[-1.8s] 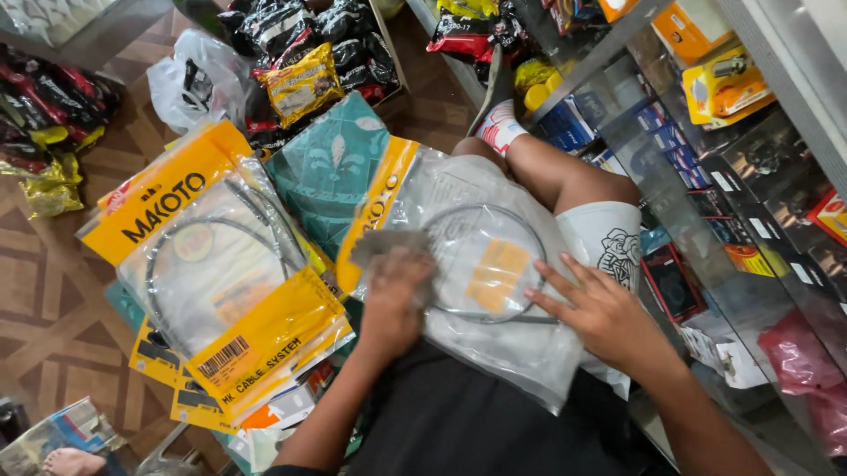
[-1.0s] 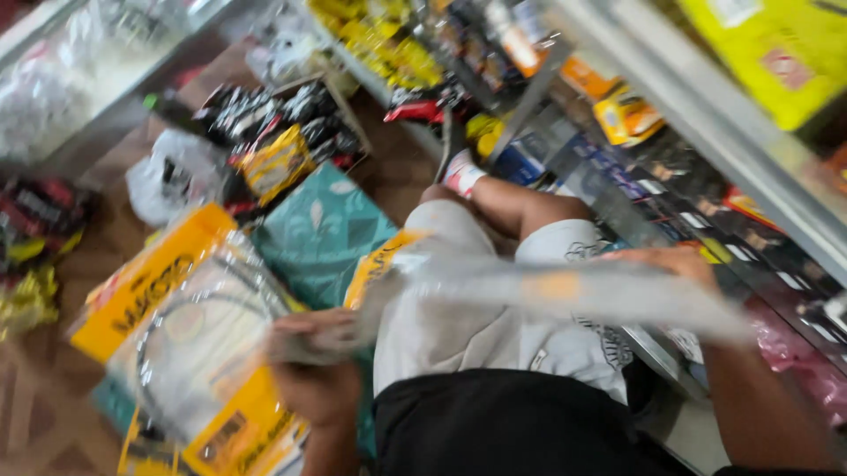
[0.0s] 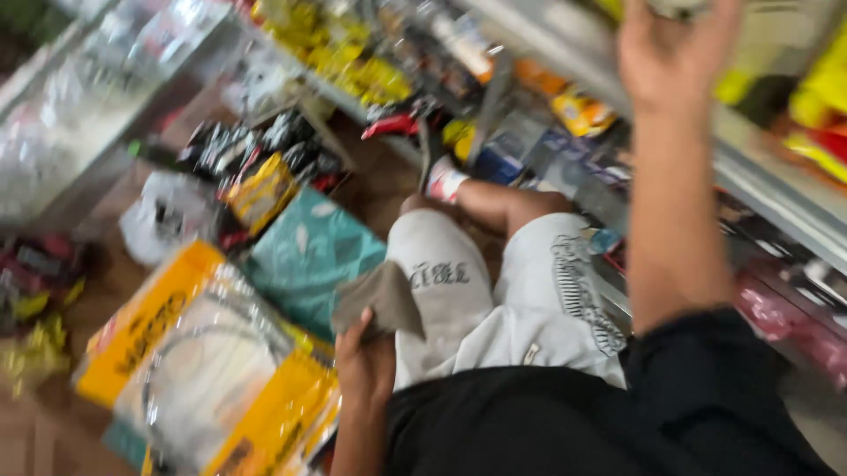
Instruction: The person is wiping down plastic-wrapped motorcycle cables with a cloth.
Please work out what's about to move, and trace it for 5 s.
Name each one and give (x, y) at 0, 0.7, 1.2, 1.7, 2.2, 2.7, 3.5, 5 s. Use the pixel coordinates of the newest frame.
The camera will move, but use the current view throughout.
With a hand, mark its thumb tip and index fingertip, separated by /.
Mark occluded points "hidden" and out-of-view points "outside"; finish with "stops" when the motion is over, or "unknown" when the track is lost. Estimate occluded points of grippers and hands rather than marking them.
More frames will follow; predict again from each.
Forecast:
grey-brown cloth: (380, 300) (419, 298) (435, 272) (422, 292) (480, 314) (420, 269) (242, 437) (263, 318)
Makoto cable packet with yellow barcode band: (205, 370) (205, 370) (205, 370) (205, 370) (205, 370) (205, 370) (205, 370) (437, 286)
left hand: (364, 317)/(362, 292) (374, 303)/(408, 269) (410, 293)/(405, 283) (354, 320)/(346, 306) (355, 321)/(349, 300) (364, 302)/(369, 271) (213, 447)/(209, 441) (281, 324)/(269, 299)

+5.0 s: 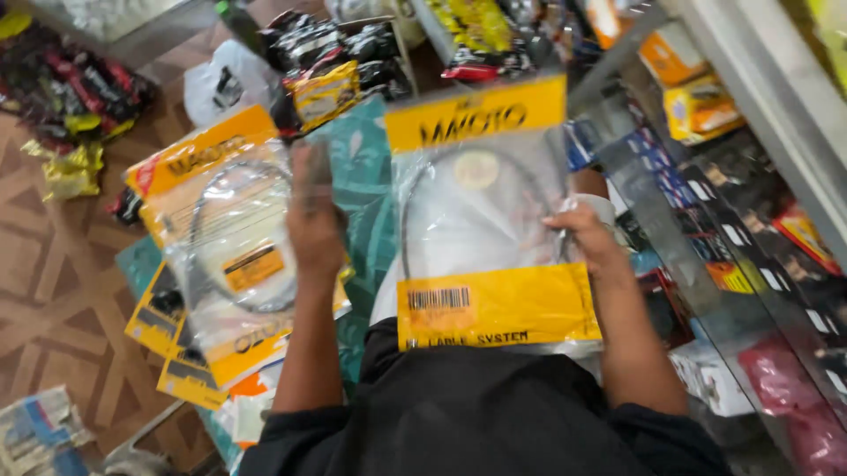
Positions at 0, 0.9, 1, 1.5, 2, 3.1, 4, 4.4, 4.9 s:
grey-brown cloth: (312, 178) (538, 189) (488, 151) (453, 164) (528, 163) (427, 190) (447, 170) (500, 296) (483, 209)
Makoto cable packet with yellow barcode band: (487, 218) (480, 240) (484, 241) (494, 226) (486, 241) (488, 233) (496, 241) (488, 253) (488, 255)
left hand: (326, 192)/(324, 164) (547, 185)/(540, 186) (512, 173)/(516, 168) (466, 186)/(464, 153) (549, 168)/(550, 150) (443, 205)/(440, 174) (463, 185)/(462, 156) (505, 338)/(538, 314) (491, 240)/(509, 215)
right hand: (547, 223)/(528, 203) (532, 243)/(527, 223) (537, 243)/(529, 221) (537, 238)/(527, 204) (536, 243)/(530, 212) (539, 243)/(526, 216) (543, 239)/(533, 220) (555, 229)/(544, 231) (556, 227)/(544, 226)

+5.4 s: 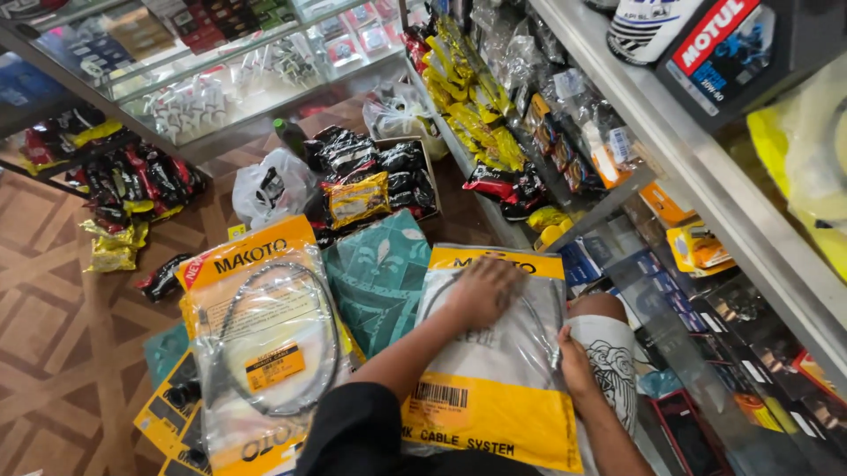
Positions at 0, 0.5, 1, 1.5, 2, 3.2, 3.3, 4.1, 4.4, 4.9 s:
grey-brown cloth: (495, 278) (514, 289) (525, 376) (480, 378) (461, 414) (458, 339) (447, 324) (460, 277) (528, 295) (480, 269)
Makoto cable packet with yellow barcode band: (490, 354) (493, 358) (485, 347) (489, 347) (493, 351) (557, 333) (515, 336) (509, 365) (506, 367) (501, 362)
left hand: (516, 302)/(526, 276) (535, 309)/(536, 287) (527, 411)/(553, 394) (476, 405)/(506, 386) (466, 446)/(496, 420) (485, 337)/(485, 317) (451, 316)/(451, 310) (472, 299)/(475, 269) (545, 307)/(549, 284) (476, 291)/(493, 270)
right hand: (568, 327)/(549, 334) (575, 327)/(554, 332) (569, 325)/(535, 331) (541, 349)/(534, 336) (547, 339)/(539, 329) (658, 319)/(591, 303) (615, 327)/(575, 317) (560, 366)/(548, 329) stops

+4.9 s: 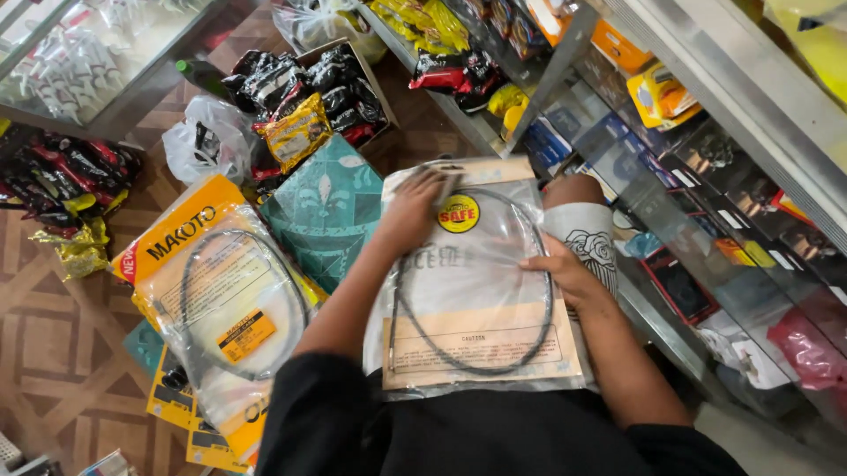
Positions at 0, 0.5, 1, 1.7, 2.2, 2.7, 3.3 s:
grey-brown cloth: (430, 185) (430, 343) (443, 276) (500, 285) (502, 196) (482, 283) (378, 238)
Makoto cable packet with yellow barcode band: (474, 275) (477, 269) (470, 279) (468, 282) (465, 283) (468, 258) (574, 181)
left hand: (432, 210)/(444, 182) (422, 385)/(453, 352) (461, 315)/(475, 275) (523, 330)/(538, 276) (534, 221)/(520, 179) (484, 318)/(501, 297) (414, 275)/(411, 238)
right hand: (524, 265)/(510, 232) (527, 260)/(519, 213) (524, 263)/(513, 217) (538, 246)/(522, 217) (544, 233)/(525, 223) (532, 249)/(519, 218) (656, 253)/(668, 212)

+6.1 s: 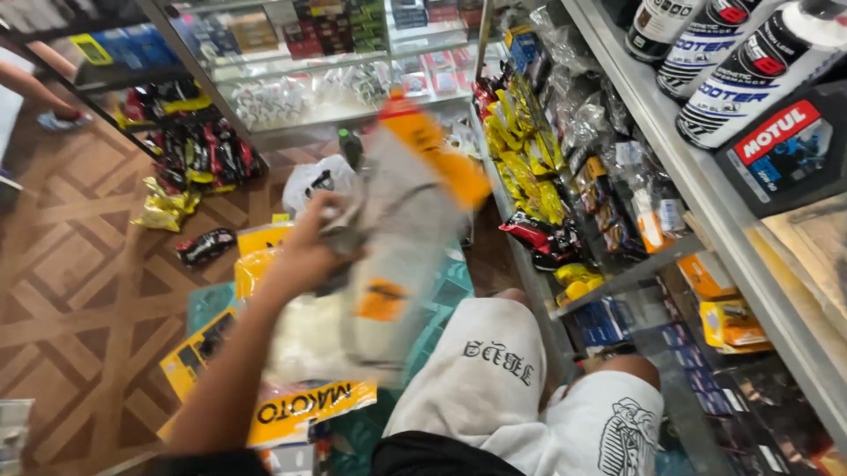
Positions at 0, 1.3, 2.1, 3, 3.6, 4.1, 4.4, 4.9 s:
grey-brown cloth: (344, 231) (474, 340) (462, 349) (484, 295) (525, 245) (449, 317) (498, 254) (447, 369)
Makoto cable packet with red NEW corner: (397, 238) (494, 389) (485, 378) (500, 371) (523, 320) (476, 292) (500, 349) (460, 347)
left hand: (362, 255)/(341, 212) (493, 369)/(499, 336) (443, 352)/(455, 336) (429, 297)/(461, 288) (493, 286)/(509, 245) (440, 326)/(454, 290) (483, 389)/(481, 297) (446, 297)/(441, 233)
right hand: (650, 462)/(658, 431) (549, 371)/(553, 348) (465, 368)/(466, 329) (469, 310)/(487, 270) (513, 253)/(553, 218) (449, 356)/(456, 288) (504, 239)/(484, 224) (448, 402)/(454, 341)

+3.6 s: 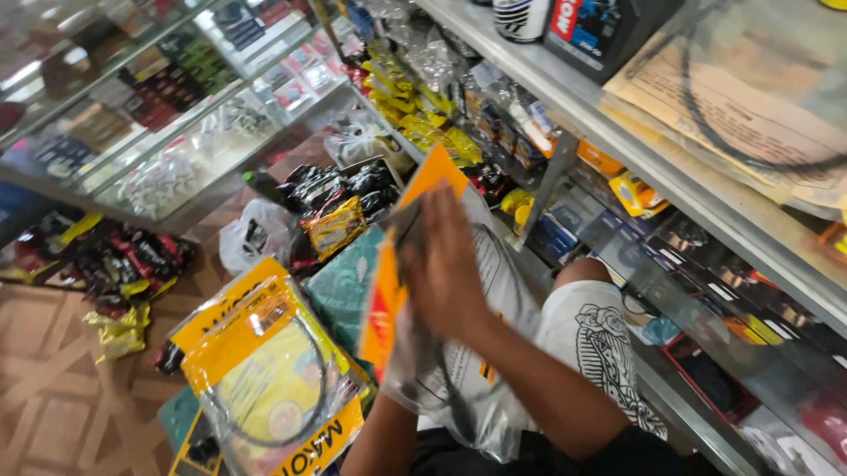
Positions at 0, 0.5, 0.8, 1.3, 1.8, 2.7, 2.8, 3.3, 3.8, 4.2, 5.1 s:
grey-brown cloth: (416, 235) (356, 351) (408, 248) (396, 388) (392, 243) (385, 309) (405, 294) (408, 329) (376, 339) (427, 256) (427, 266)
Makoto cable packet with red NEW corner: (450, 304) (411, 290) (424, 354) (391, 366) (469, 341) (445, 325) (443, 327) (454, 340) (421, 326) (447, 349) (448, 341)
left hand: (399, 291)/(408, 238) (389, 339)/(392, 297) (417, 403)/(394, 306) (348, 331)/(332, 262) (432, 307)/(458, 282) (406, 322)/(404, 289) (403, 319)/(405, 290) (384, 377)/(399, 353) (345, 373)/(377, 299) (415, 411)/(414, 349) (396, 383)/(405, 363)
right hand: (407, 250)/(431, 196) (368, 391)/(356, 316) (403, 233)/(386, 224) (407, 420)/(394, 356) (399, 262)/(397, 220) (388, 331)/(386, 279) (405, 317)/(406, 272) (410, 365)/(389, 326) (379, 368)/(367, 317) (429, 270)/(422, 248) (430, 293)/(427, 261)

